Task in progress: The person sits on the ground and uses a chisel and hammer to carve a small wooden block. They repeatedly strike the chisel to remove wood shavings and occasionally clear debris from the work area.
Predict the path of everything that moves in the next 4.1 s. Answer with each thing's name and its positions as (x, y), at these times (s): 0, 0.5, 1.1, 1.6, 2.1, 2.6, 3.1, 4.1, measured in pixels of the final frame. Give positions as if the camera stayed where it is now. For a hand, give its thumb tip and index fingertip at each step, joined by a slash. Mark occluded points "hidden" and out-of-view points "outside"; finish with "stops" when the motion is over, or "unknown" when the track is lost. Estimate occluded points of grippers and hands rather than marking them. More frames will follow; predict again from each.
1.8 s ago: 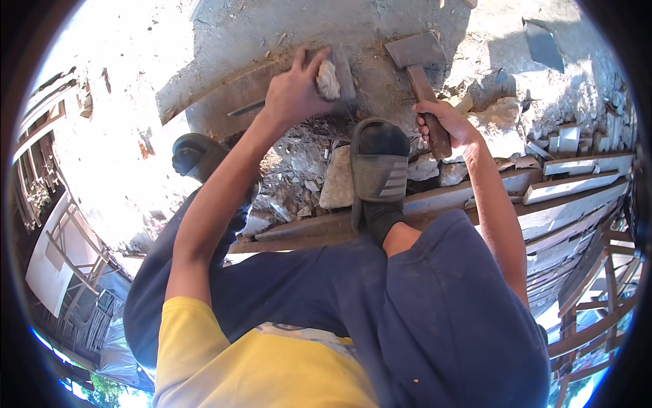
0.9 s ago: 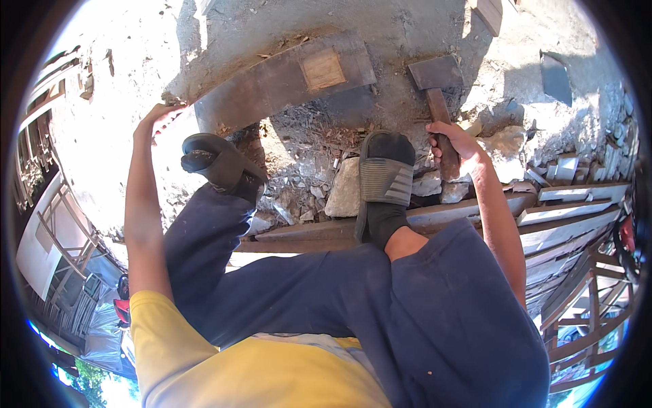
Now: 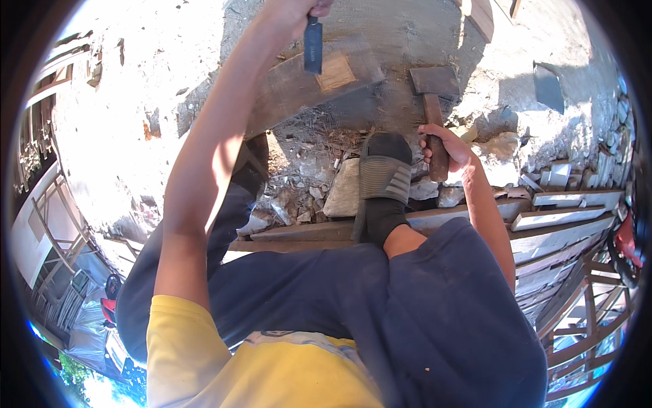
steel chisel with frayed handle end: (313, 29) (363, 41) (410, 74) (396, 66) (392, 64) (394, 64) (396, 63) (405, 64)
wooden-handled hatchet hammer: (433, 113) (435, 112) (442, 133) (443, 121) (442, 115) (561, 90) (525, 92) (494, 90)
left hand: outside (409, 14)/(399, 17) (466, 80)/(458, 66) (449, 71)/(441, 59) (449, 57)/(438, 44) (449, 62)/(434, 52) (447, 59)/(436, 52) (450, 58)/(444, 54)
right hand: (424, 126)/(421, 132) (427, 129)/(426, 137) (432, 131)/(429, 134) (437, 129)/(432, 132) (437, 124)/(438, 126) (555, 93)/(539, 99) (515, 110)/(505, 116) (491, 95)/(485, 112)

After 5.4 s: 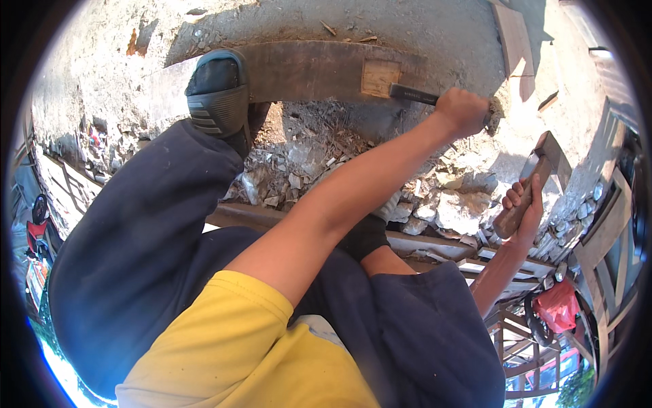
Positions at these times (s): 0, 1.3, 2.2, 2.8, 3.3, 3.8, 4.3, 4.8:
steel chisel with frayed handle end: (436, 101) (423, 97) (422, 96) (417, 93) (413, 91) (400, 90) (430, 103) (428, 104)
wooden-handled hatchet hammer: (535, 178) (498, 163) (492, 156) (493, 161) (486, 156) (473, 145) (501, 187) (488, 188)
left hand: (473, 117)/(472, 113) (463, 109)/(460, 109) (465, 106)/(460, 105) (461, 105)/(457, 102) (452, 101)/(451, 99) (444, 100)/(443, 96) (467, 121)/(468, 117) (468, 137)/(467, 126)
right hand: (537, 176)/(522, 180) (498, 165)/(486, 174) (498, 156)/(485, 166) (499, 162)/(484, 170) (494, 155)/(479, 162) (483, 150)/(469, 158) (507, 187)/(491, 189) (492, 192)/(475, 196)

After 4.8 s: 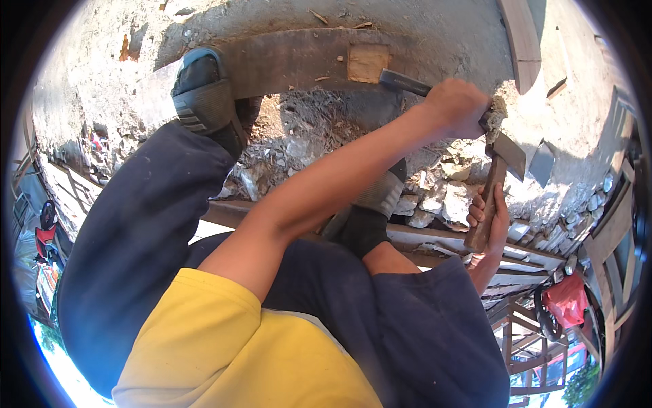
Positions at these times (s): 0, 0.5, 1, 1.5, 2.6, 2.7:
steel chisel with frayed handle end: (430, 92) (432, 90) (379, 34) (390, 40) (392, 54) (413, 72)
wooden-handled hatchet hammer: (496, 181) (455, 171) (448, 166) (448, 167) (489, 153) (535, 187)
left hand: (474, 127)/(473, 115) (463, 112)/(466, 86) (407, 42)/(412, 29) (417, 48)/(422, 36) (425, 72)/(426, 62) (428, 84)/(429, 66)
right hand: (500, 185)/(483, 189) (459, 169)/(444, 176) (447, 157)/(438, 165) (445, 160)/(436, 168) (470, 178)/(482, 169) (501, 197)/(498, 188)

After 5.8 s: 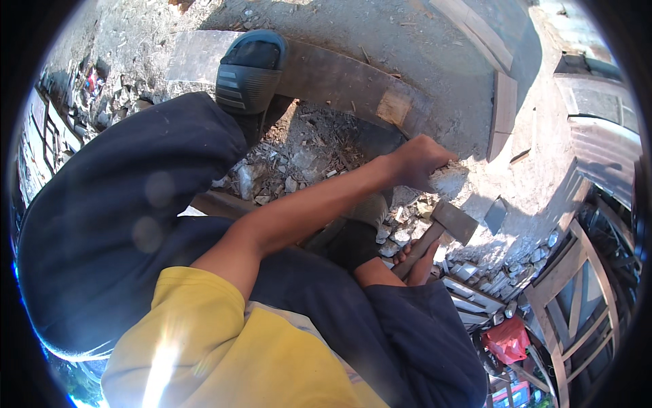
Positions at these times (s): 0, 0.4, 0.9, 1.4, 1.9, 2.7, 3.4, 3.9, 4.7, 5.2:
steel chisel with frayed handle end: (428, 161) (432, 157) (435, 146) (437, 145) (431, 144) (404, 160) (427, 96) (437, 136) stops
wooden-handled hatchet hammer: hidden (525, 254) (470, 217) (477, 213) (467, 209) (403, 228) (403, 227) (403, 228) (407, 229) (463, 233)
left hand: (443, 189)/(450, 169) (445, 187)/(460, 164) (448, 173)/(463, 145) (451, 167)/(457, 148) (449, 168)/(458, 143) (414, 199)/(424, 195) (467, 91)/(455, 86) (463, 165)/(471, 145) (472, 172)/(472, 156) (469, 169)/(468, 153)

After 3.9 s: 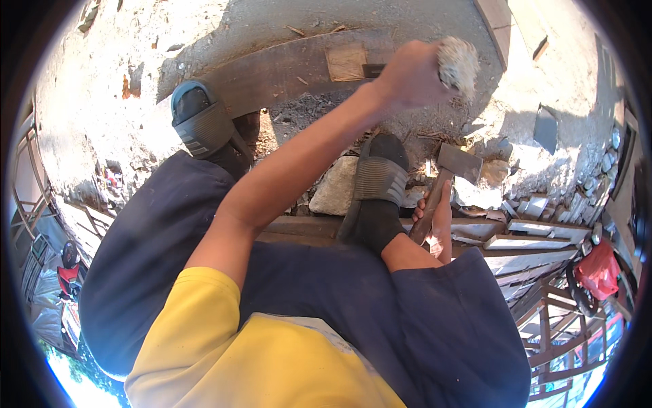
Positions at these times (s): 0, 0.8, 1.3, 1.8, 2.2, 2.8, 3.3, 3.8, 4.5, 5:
wooden-handled hatchet hammer: (440, 186) (445, 185) (502, 173) (517, 145) (502, 126) (506, 125) (502, 120) (493, 114) (533, 128) (514, 123)
left hand: (458, 91)/(455, 60) (476, 93)/(468, 73) (472, 92)/(463, 72) (467, 87)/(460, 72) (466, 83)/(463, 73) (466, 79)/(458, 74) (456, 76)/(452, 71) (447, 74)/(443, 70) (454, 81)/(454, 73) (448, 78)/(448, 73)
right hand: (450, 181)/(427, 196) (454, 181)/(435, 196) (513, 173)/(490, 186) (526, 152)/(500, 166) (505, 126)/(485, 142) (512, 125)/(494, 141) (506, 117)/(490, 134) (496, 113)/(480, 130) (542, 127)/(522, 133) (522, 120)/(502, 132)

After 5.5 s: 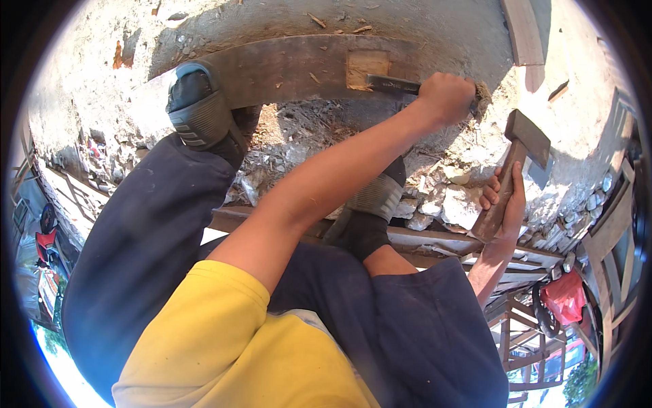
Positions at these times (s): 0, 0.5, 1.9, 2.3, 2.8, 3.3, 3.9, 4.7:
steel chisel with frayed handle end: (419, 89) (417, 87) (414, 93) (404, 91) (414, 93) (412, 90) (411, 91) (405, 88)
wooden-handled hatchet hammer: (511, 166) (527, 158) (515, 172) (514, 174) (528, 180) (537, 178) (501, 166) (516, 166)
left hand: (464, 99)/(460, 93) (456, 94)/(458, 87) (458, 110)/(459, 101) (452, 107)/(448, 100) (462, 111)/(461, 100) (457, 108)/(459, 99) (459, 105)/(455, 101) (456, 103)/(454, 94)
right hand: (521, 162)/(502, 169) (535, 151)/(515, 156) (520, 168)/(500, 171) (520, 171)/(502, 175) (537, 181)/(515, 184) (543, 180)/(521, 183) (503, 164)/(486, 173) (521, 161)/(501, 167)

